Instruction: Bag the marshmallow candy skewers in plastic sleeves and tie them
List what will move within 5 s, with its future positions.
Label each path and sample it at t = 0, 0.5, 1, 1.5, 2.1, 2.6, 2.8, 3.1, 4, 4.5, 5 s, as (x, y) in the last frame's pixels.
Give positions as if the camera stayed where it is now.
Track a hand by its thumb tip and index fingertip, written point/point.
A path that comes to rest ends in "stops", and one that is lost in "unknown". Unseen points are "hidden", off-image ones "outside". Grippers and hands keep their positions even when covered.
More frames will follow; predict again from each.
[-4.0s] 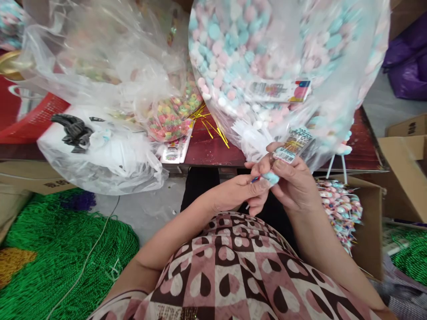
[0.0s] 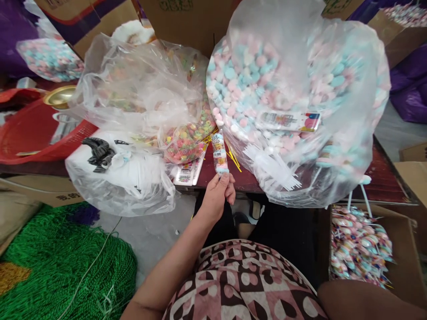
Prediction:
marshmallow skewer in printed sleeve: (220, 160) (220, 159) (205, 163) (203, 164) (205, 163) (221, 160) (229, 159) (231, 158) (257, 171) (249, 165) (259, 166)
gold twist tie: hidden hidden hidden hidden (226, 154) (230, 175) (231, 176) (236, 178) (260, 188) (252, 183) (256, 184)
left hand: (230, 171)/(231, 180) (230, 171)/(231, 181) (215, 172)/(221, 182) (212, 173)/(220, 182) (214, 172)/(221, 181) (232, 174)/(229, 183) (235, 176)/(231, 185) unknown

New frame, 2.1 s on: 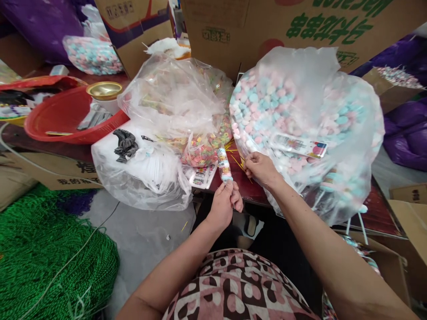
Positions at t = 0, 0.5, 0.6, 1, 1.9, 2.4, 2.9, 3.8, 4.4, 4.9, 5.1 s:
marshmallow skewer in printed sleeve: (225, 169) (238, 169) (245, 169) (249, 168) (274, 182) (266, 177) (275, 178) (290, 191) (281, 186) (283, 187) (287, 187)
gold twist tie: (240, 164) (245, 184) (246, 184) (251, 187) (274, 199) (266, 193) (270, 195) (272, 199) (273, 201) (274, 203) (281, 205)
left hand: (234, 178)/(236, 188) (247, 183)/(242, 191) (249, 185)/(245, 193) unknown
right hand: (245, 163)/(245, 162) (250, 185)/(244, 185) (253, 187)/(246, 187) (257, 189)/(251, 188) (271, 194)/(266, 200) (273, 194)/(268, 197) (276, 196)/(273, 202) (279, 206)/(277, 206) (277, 201)/(274, 205) (280, 205)/(275, 209) (287, 210)/(280, 211)

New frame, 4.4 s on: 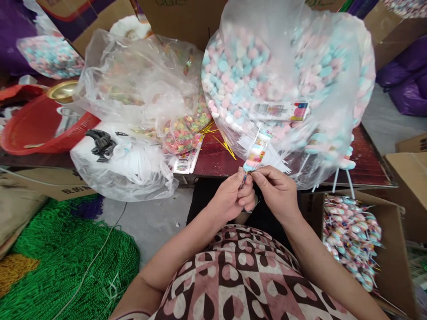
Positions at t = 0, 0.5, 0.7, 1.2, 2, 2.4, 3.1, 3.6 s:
marshmallow skewer in printed sleeve: (254, 156) (256, 157) (258, 157) (269, 165) (280, 218) (269, 180) (258, 173) (282, 193)
gold twist tie: (250, 173) (250, 175) (255, 176) (262, 184) (267, 195) (270, 202) (269, 191) hidden
left hand: (245, 163)/(248, 184) (250, 169)/(249, 182) (253, 170)/(252, 183) (266, 180)/(257, 191) (277, 212)/(314, 214) (244, 151)/(278, 174) (258, 171)/(260, 141) unknown
right hand: (253, 173)/(251, 177) (255, 176)/(252, 181) (261, 179)/(254, 182) (266, 187)/(261, 188) (288, 175)/(285, 181) (290, 199)/(280, 208) (282, 190)/(275, 202) (312, 160)/(298, 174)

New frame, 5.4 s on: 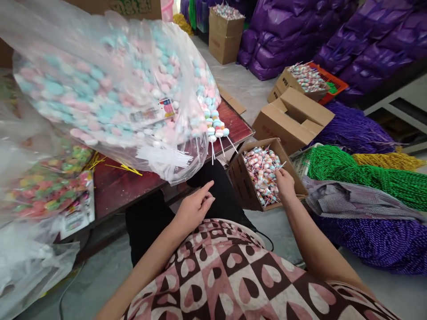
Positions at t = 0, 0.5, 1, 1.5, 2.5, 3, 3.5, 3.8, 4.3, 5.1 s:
clear printed plastic sleeve: (78, 213) (78, 213) (78, 213) (88, 211) (141, 179) (158, 181) (161, 179) (169, 178) (173, 168) (158, 169)
pink and blue marshmallow skewer: (217, 125) (217, 125) (217, 125) (217, 125) (217, 125) (217, 125) (217, 125) (217, 125) (215, 130) (213, 148)
left hand: (212, 198)/(215, 183) (199, 196)/(206, 186) (74, 214)/(79, 214) (65, 217)/(74, 217) (129, 197)/(136, 188) (145, 193)/(148, 200) (149, 187)/(155, 192) (151, 177)/(158, 190) (154, 169)/(161, 178) (138, 176)/(150, 178)
right hand: (276, 167)/(275, 171) (205, 186)/(202, 183) (184, 203)/(184, 198) (180, 205)/(182, 201) (139, 180)/(145, 182) (153, 179)/(163, 180) (159, 174)/(169, 178) (171, 164)/(180, 176) (214, 144)/(215, 147) (226, 156)/(227, 156)

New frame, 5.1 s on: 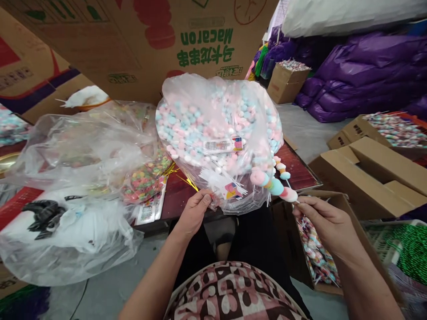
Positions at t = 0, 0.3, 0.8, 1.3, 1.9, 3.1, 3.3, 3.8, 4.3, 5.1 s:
clear printed plastic sleeve: (224, 193) (225, 195) (227, 197) (229, 199) (229, 205) (203, 190) (199, 187) (199, 180) (198, 191) (194, 191)
pink and blue marshmallow skewer: (275, 187) (266, 196) (268, 197) (263, 199) (260, 205) (235, 203) (226, 201) (214, 196) (211, 200) (204, 198)
left hand: (210, 195)/(214, 198) (210, 195)/(215, 199) (211, 196)/(215, 202) (215, 198)/(217, 204) (215, 201)/(215, 208) (172, 182)/(202, 170) (192, 182)/(204, 176) (203, 185)/(209, 184) (202, 186)/(209, 190) (197, 184)/(205, 189)
right hand: (297, 203)/(294, 202) (294, 208)/(291, 206) (292, 209)/(290, 208) (293, 210)/(289, 208) (287, 211)/(286, 209) (260, 216)/(257, 224) (250, 219)/(247, 225) (230, 217)/(228, 225) (226, 219)/(224, 229) (239, 207)/(227, 199)

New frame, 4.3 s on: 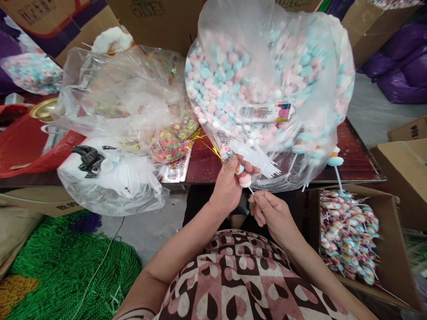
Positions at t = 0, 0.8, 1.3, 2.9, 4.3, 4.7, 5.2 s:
clear printed plastic sleeve: (230, 157) (224, 157) (225, 156) (250, 139) (236, 159) (218, 155) (226, 159)
pink and blue marshmallow skewer: (239, 171) (233, 167) (238, 173) (255, 165) (245, 171) (234, 176) (236, 176)
left hand: (236, 153)/(243, 159) (229, 150)/(237, 157) (231, 152)/(235, 146) (248, 172)/(246, 168) (250, 185)/(253, 189) (227, 150)/(230, 147) (235, 157)/(238, 158)
right hand: (256, 193)/(250, 202) (278, 183)/(260, 172) (257, 193)/(252, 190) (259, 191)/(255, 191) (255, 190)/(247, 185) (251, 197)/(244, 192) (250, 194)/(243, 199)

